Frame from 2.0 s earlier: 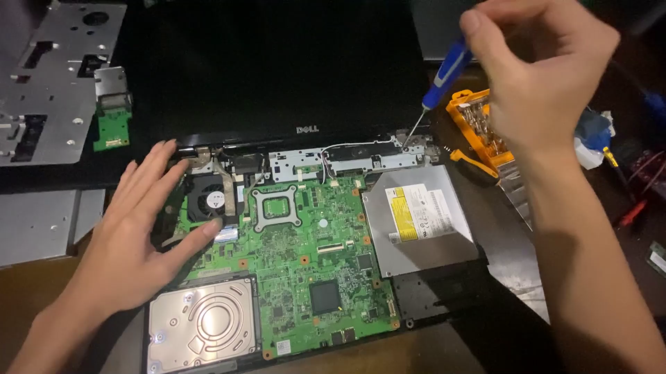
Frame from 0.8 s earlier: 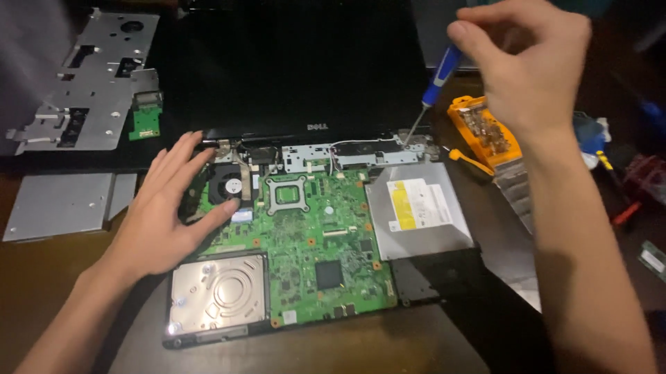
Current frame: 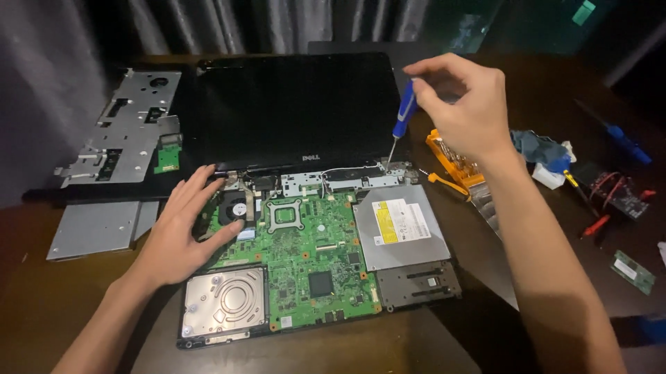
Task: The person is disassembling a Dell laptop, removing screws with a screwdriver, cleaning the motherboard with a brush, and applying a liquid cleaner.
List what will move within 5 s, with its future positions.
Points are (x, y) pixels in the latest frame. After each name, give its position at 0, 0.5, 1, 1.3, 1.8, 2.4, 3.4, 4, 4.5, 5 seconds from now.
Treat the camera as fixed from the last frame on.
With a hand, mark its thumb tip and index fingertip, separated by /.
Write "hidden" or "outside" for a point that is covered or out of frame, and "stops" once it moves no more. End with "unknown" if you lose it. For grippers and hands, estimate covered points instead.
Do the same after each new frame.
right hand: (416, 81)/(408, 74) (406, 90)/(411, 61) (404, 90)/(401, 86) (402, 92)/(400, 82) (412, 88)/(412, 83) (401, 105)/(402, 91) (407, 95)/(399, 83) (413, 94)/(411, 65) (412, 92)/(419, 56) (405, 96)/(410, 60)

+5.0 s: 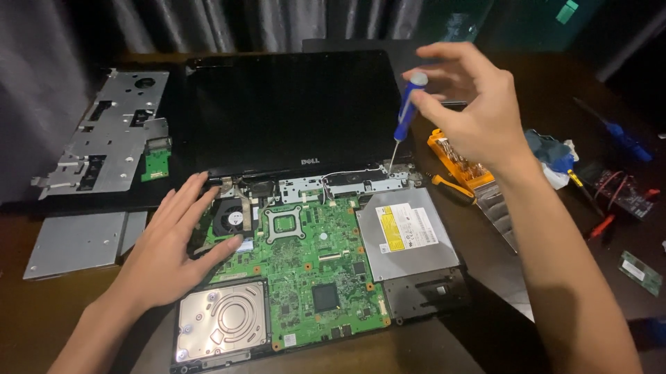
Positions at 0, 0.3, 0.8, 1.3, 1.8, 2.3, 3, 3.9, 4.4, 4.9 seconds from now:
blue screwdriver with grey cap: (404, 123) (409, 125) (407, 127) (405, 123) (412, 122) (415, 125) (401, 123) (418, 134) stops
right hand: (412, 95)/(417, 57) (411, 88)/(419, 84) (407, 95)/(415, 84) (414, 89)/(414, 76) (414, 90)/(412, 82) (422, 89)/(419, 58) (409, 89)/(414, 79) (425, 110)/(440, 97) (427, 112)/(439, 92) (434, 112)/(453, 98)

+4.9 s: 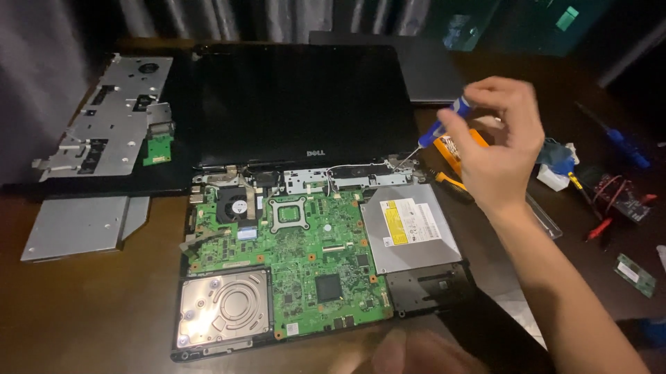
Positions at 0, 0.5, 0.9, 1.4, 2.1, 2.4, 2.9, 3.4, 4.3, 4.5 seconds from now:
blue screwdriver with grey cap: (434, 132) (435, 133) (437, 140) (424, 126) (421, 161) (413, 166) (407, 163) (461, 141) (578, 224) (582, 194)
left hand: (408, 330)/(436, 353) (261, 235)/(249, 203) (248, 239)/(239, 208) (247, 239)/(240, 216) (247, 238)/(242, 221) stops
right hand: (447, 109)/(467, 96) (451, 117)/(468, 99) (446, 122)/(476, 104) (430, 99)/(439, 83) (389, 166)/(397, 164) (386, 168)/(396, 177) (388, 166)/(398, 176) (438, 146)/(439, 149) (559, 221)/(550, 229) (564, 202)/(552, 191)

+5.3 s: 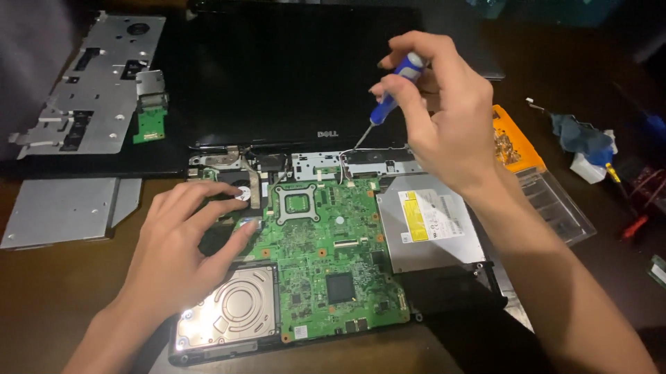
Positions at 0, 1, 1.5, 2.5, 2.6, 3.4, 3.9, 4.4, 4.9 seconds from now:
blue screwdriver with grey cap: (384, 107) (377, 106) (368, 101) (369, 103) (364, 103) (357, 97) (363, 98) stops
right hand: (389, 76)/(394, 47) (383, 72)/(378, 45) (369, 64)/(368, 35) (367, 60)/(379, 42) (363, 63)/(369, 38) (347, 45)/(369, 29) (365, 45)/(367, 27) (368, 46)/(378, 20) (357, 51)/(367, 29)

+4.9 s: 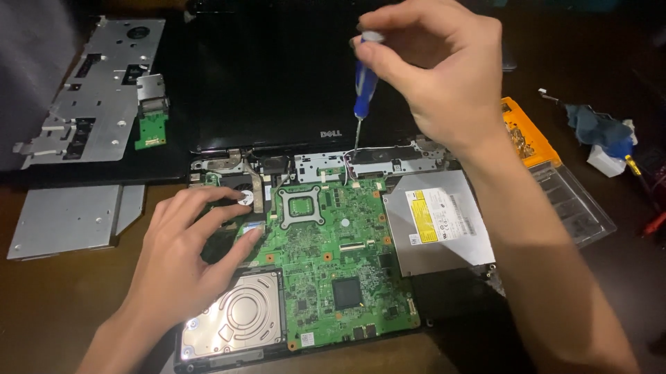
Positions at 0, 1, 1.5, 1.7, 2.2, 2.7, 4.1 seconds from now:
right hand: (358, 48)/(367, 24) (369, 37)/(371, 21) (365, 45)/(366, 24) (347, 53)/(375, 35) (355, 44)/(362, 30) (355, 41)/(365, 18) (354, 47)/(366, 30)

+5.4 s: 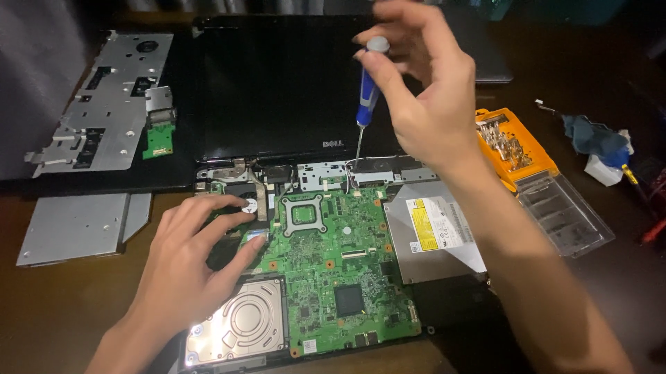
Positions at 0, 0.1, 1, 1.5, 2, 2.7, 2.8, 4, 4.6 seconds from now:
blue screwdriver with grey cap: (367, 103) (367, 101) (371, 116) (369, 105) (370, 106) (370, 108) (369, 108) (377, 100) (381, 137)
right hand: (367, 54)/(375, 25) (370, 53)/(376, 24) (355, 61)/(372, 55) (376, 50)/(370, 44) (374, 54)/(378, 36) (359, 61)/(376, 50) (361, 59)/(370, 47) (380, 54)/(382, 23) (359, 154)/(362, 156)

